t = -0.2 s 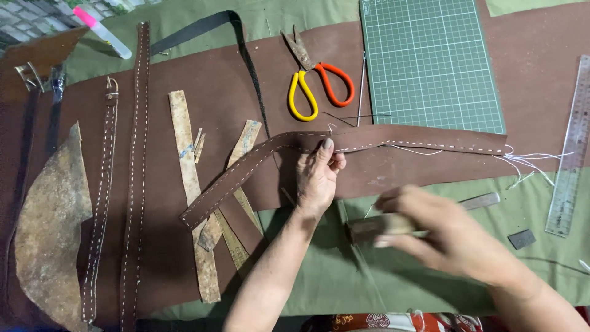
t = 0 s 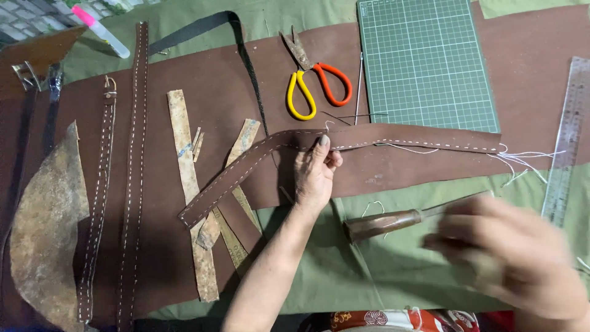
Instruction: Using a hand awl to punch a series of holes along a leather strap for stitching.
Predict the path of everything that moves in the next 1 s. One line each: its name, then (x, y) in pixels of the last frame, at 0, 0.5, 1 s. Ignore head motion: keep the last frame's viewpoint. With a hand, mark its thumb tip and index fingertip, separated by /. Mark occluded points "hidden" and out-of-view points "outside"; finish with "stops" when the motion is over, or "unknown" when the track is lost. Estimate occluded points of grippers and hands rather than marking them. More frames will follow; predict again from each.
wooden-handled awl: (478, 266) (435, 261) (520, 184)
long metal knife with brown handle: (417, 216) (461, 216) (536, 143)
right hand: (430, 256)/(437, 239) (426, 274)/(426, 228) (544, 187)/(497, 167)

